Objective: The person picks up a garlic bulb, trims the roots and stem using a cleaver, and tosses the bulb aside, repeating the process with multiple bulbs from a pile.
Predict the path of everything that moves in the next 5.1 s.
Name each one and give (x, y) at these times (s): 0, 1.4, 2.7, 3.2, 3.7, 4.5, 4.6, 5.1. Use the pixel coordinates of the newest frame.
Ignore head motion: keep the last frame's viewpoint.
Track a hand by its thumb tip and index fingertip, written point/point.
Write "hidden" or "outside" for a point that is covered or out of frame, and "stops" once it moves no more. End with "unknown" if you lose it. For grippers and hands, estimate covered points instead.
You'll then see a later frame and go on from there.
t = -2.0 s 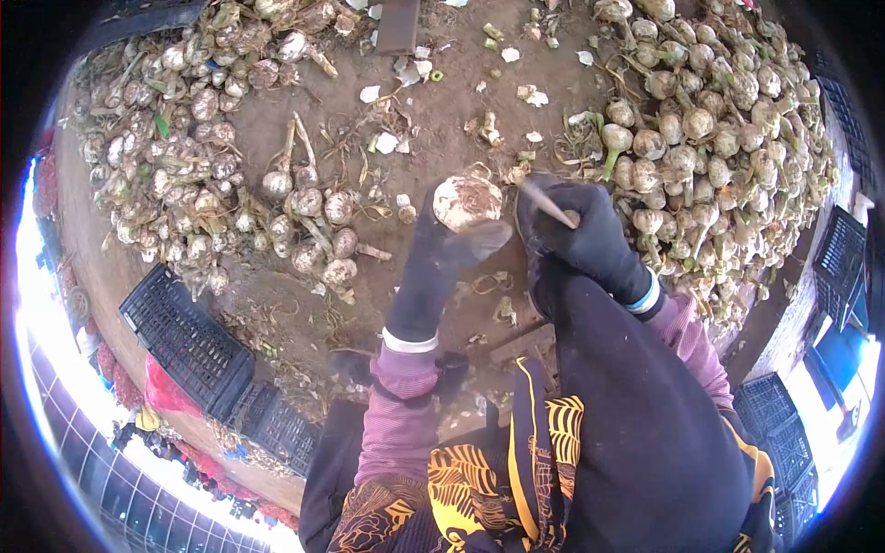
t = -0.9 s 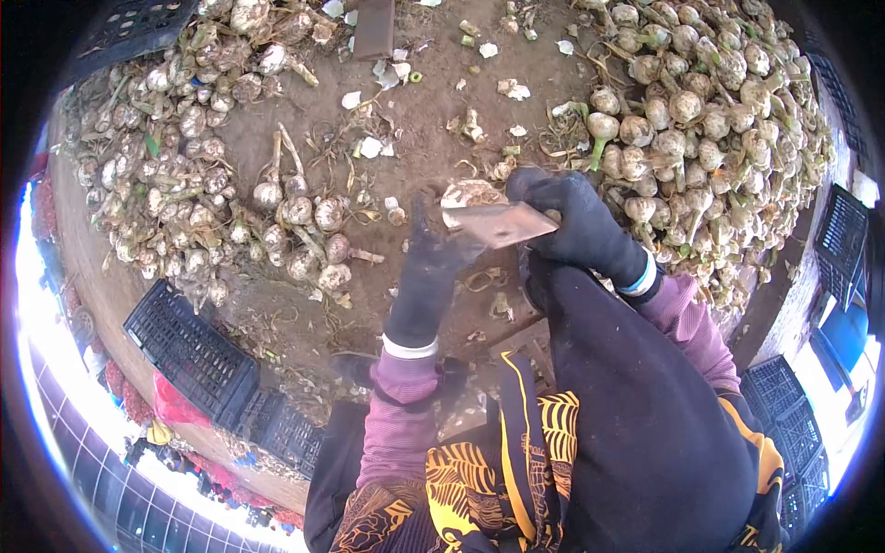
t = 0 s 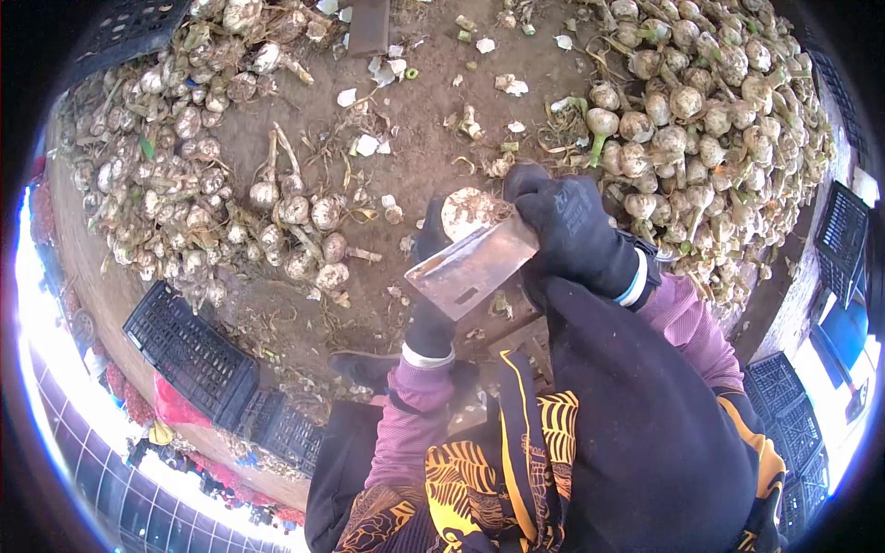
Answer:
metal cleaver: (470, 267) (501, 194) (464, 271) (545, 163) (534, 166) (568, 139) (565, 142) (543, 142)
garlic bulb with green stem: (470, 214) (484, 228) (470, 209) (487, 215) (422, 205) hidden hidden hidden
round dirty garlic bulb: (326, 213) (326, 213) (326, 213) (326, 213) (326, 213) (314, 231) (312, 233) (382, 194)
left hand: (488, 242)/(473, 194) (514, 240)/(475, 205) (493, 262)/(463, 205) (520, 241)/(480, 191) (427, 221)/(420, 178) (365, 207)/(332, 179) (335, 227)/(307, 204) (398, 208)/(370, 175)
right hand: (528, 247)/(530, 226) (526, 210)/(530, 193) (524, 244)/(528, 225) (554, 189)/(570, 186) (526, 202)/(525, 191) (549, 189)/(550, 193) (549, 188)/(552, 195) (525, 193)/(531, 196)

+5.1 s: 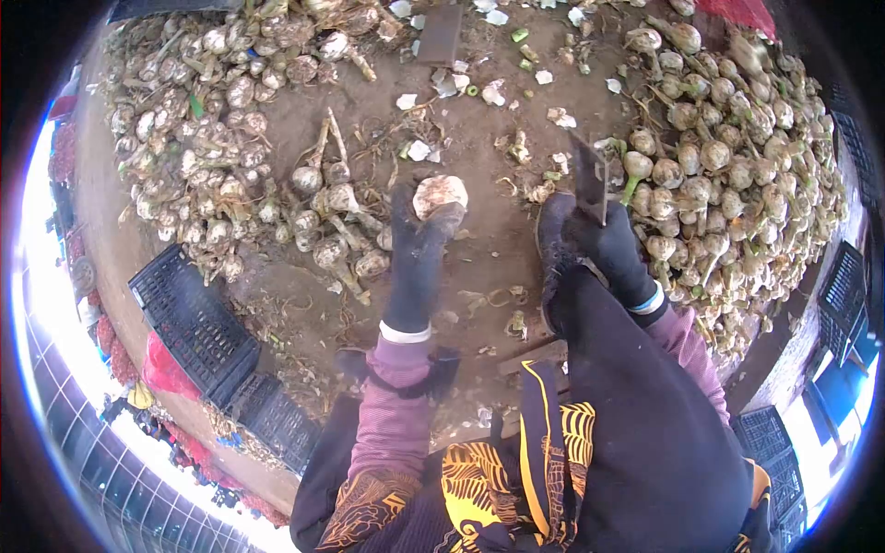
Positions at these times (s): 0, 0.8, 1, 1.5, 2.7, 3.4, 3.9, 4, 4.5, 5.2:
metal cleaver: (589, 176) (511, 261) (525, 253) (576, 204) (585, 198) (599, 190) (603, 179) (602, 177) (547, 211) (525, 218)
round dirty garlic bulb: (440, 198) (516, 225) (516, 235) (517, 230) (515, 225) (511, 210) hidden hidden hidden hidden
garlic bulb with pale stem: (340, 198) (340, 198) (340, 198) (340, 198) (340, 198) (340, 198) (340, 199) (347, 200) (449, 202) (500, 241)
left hand: (452, 213)/(428, 178) (530, 275)/(511, 225) (533, 267)/(506, 226) (536, 256)/(511, 199) (522, 241)/(511, 196) (537, 231)/(515, 192) (360, 202)/(320, 187) (359, 205)/(325, 188) (459, 238)/(456, 212) (524, 266)/(497, 231)
right hand: (568, 219)/(571, 223) (547, 255)/(557, 236) (551, 254)/(556, 229) (568, 230)/(575, 220) (585, 220)/(592, 224) (581, 234)/(582, 225) (582, 216)/(586, 217) (577, 219)/(581, 218) (544, 238)/(545, 219) (550, 241)/(563, 218)

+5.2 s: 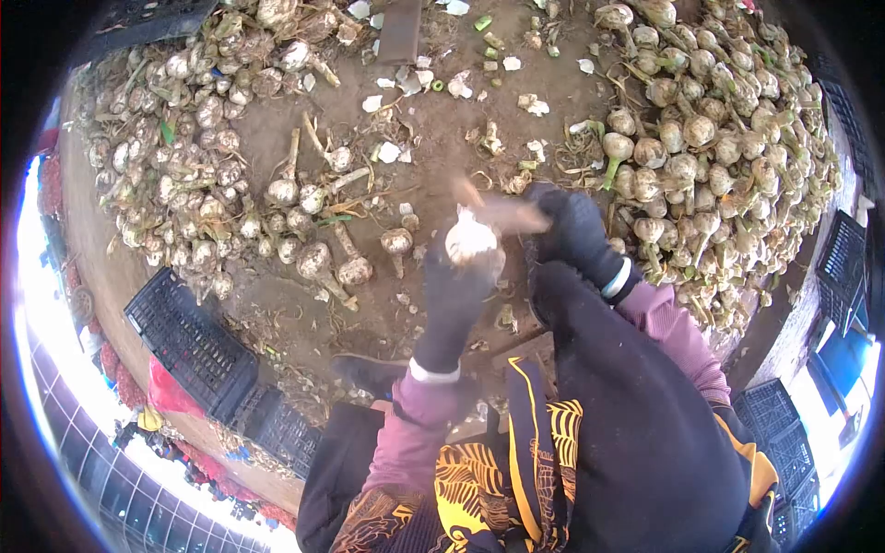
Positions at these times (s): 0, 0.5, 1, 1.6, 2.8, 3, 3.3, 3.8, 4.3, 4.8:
metal cleaver: (501, 212) (543, 197) (569, 161) (533, 205) (546, 176) (537, 193) (571, 173) (583, 160) hidden hidden
garlic bulb with pale stem: (470, 242) (425, 219) (779, 301) hidden hidden hidden hidden hidden hidden hidden
small garlic bulb with stem: (396, 242) (396, 242) (396, 242) (427, 222) (429, 228) (447, 223) (456, 208) hidden hidden hidden
small garlic bulb with long thin stem: (340, 159) (340, 159) (340, 159) (340, 159) (340, 159) (340, 159) (340, 159) (319, 159) (285, 227) (155, 459)
left hand: (498, 265)/(469, 230) (455, 229)/(440, 202) (692, 298)/(663, 179) (455, 233)/(423, 204) (461, 232)/(434, 195) (472, 244)/(451, 208) (508, 231)/(483, 191) (338, 167)/(325, 140) (303, 250)/(302, 229) (151, 461)/(147, 449)
right hand: (529, 234)/(541, 209) (530, 218)/(530, 208) (555, 211)/(554, 206) (522, 229)/(529, 214) (542, 214)/(543, 212) (524, 218)/(525, 212) (555, 214)/(556, 211) (564, 203)/(566, 209) (558, 220)/(561, 215) (589, 239)/(590, 240)

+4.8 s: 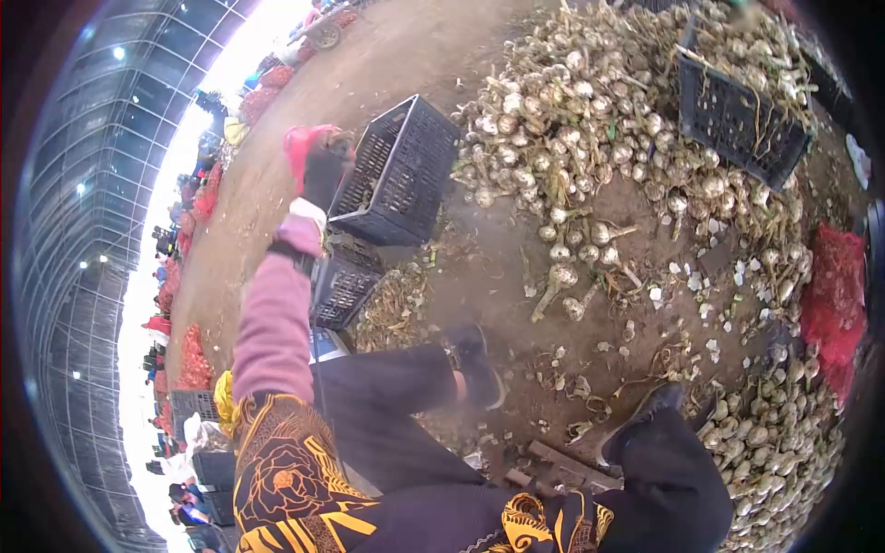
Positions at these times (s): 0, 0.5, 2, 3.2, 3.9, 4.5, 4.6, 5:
metal cleaver: hidden hidden (669, 331) (673, 365) (680, 365) (692, 374) (691, 371) (648, 352)
garlic bulb with tan stem: hidden hidden (661, 297) (662, 318) (775, 404) hidden hidden hidden
white garlic bulb with long stem: (602, 232) (602, 232) (602, 232) (602, 232) (602, 232) (633, 267) (644, 275) (650, 323)
left hand: (341, 137)/(345, 132) (440, 157)/(456, 157) (654, 309)/(659, 291) (659, 333)/(656, 316) (697, 371)/(706, 349) (637, 275)/(630, 261) (642, 295)/(645, 287) (635, 350)/(647, 324)
right hand: (693, 418)/(690, 421) (696, 477)/(689, 481) (659, 345)/(664, 343) (660, 377)/(657, 383) (647, 397)/(652, 394) (669, 384)/(662, 393) (668, 382)/(661, 391) (658, 368)/(668, 359)

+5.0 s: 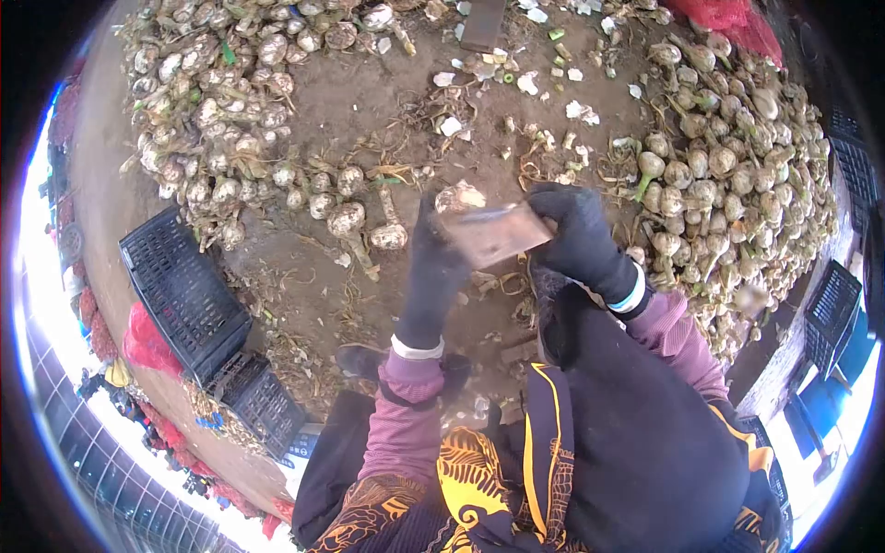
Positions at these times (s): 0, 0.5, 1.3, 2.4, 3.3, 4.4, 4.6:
metal cleaver: (495, 234) (474, 277) (533, 198) (566, 172) (496, 277) (499, 267) (498, 277)
white garlic bulb with long stem: (460, 202) (474, 226) (444, 222) hidden hidden hidden hidden
mottled garlic bulb with stem: (389, 236) (389, 236) (389, 236) (466, 205) (498, 228) (506, 219) (513, 223)
left hand: (477, 246)/(461, 201) (487, 262)/(462, 207) (450, 230)/(455, 210) (456, 214)/(453, 188) (524, 286)/(503, 227) (498, 244)/(490, 207) (504, 236)/(501, 201)
right hand: (528, 238)/(530, 215) (521, 256)/(529, 234) (518, 224)/(525, 218) (553, 215)/(554, 226) (542, 262)/(545, 239) (545, 268)/(557, 243) (545, 267)/(552, 245)

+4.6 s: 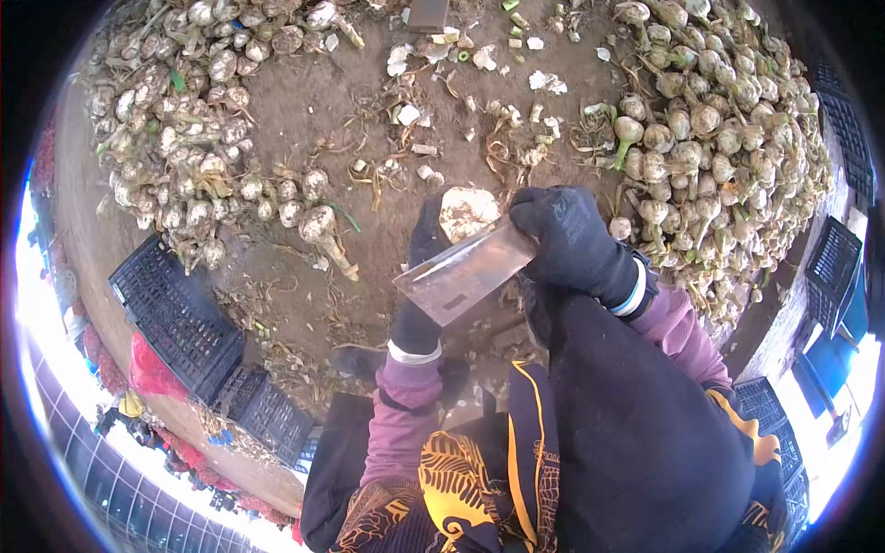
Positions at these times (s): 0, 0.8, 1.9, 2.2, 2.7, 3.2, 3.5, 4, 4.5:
metal cleaver: (465, 271) (529, 184) (545, 151) (548, 161) (522, 173) (451, 288) (464, 280) (549, 187) (544, 192)
mottled garlic bulb with stem: (469, 214) (476, 233) (802, 271) hidden hidden hidden hidden hidden hidden
large garlic bulb with thick stem: (317, 224) (317, 224) (317, 224) (315, 223) (366, 207) (448, 223) (455, 229) (469, 234) (440, 235)
left hand: (463, 227)/(460, 189) (500, 251)/(480, 205) (590, 269)/(559, 169) (336, 230)/(286, 232) (382, 232)/(361, 200) (432, 234)/(422, 196) (460, 243)/(441, 205) (497, 264)/(461, 215) (418, 228)/(439, 207)
right hand: (515, 255)/(520, 230) (552, 201)/(564, 196) (539, 200)/(541, 211) (535, 203)/(537, 213) (510, 212)/(518, 216) (509, 264)/(510, 240) (513, 254)/(520, 235) (560, 205)/(566, 209) (533, 215)/(535, 209)

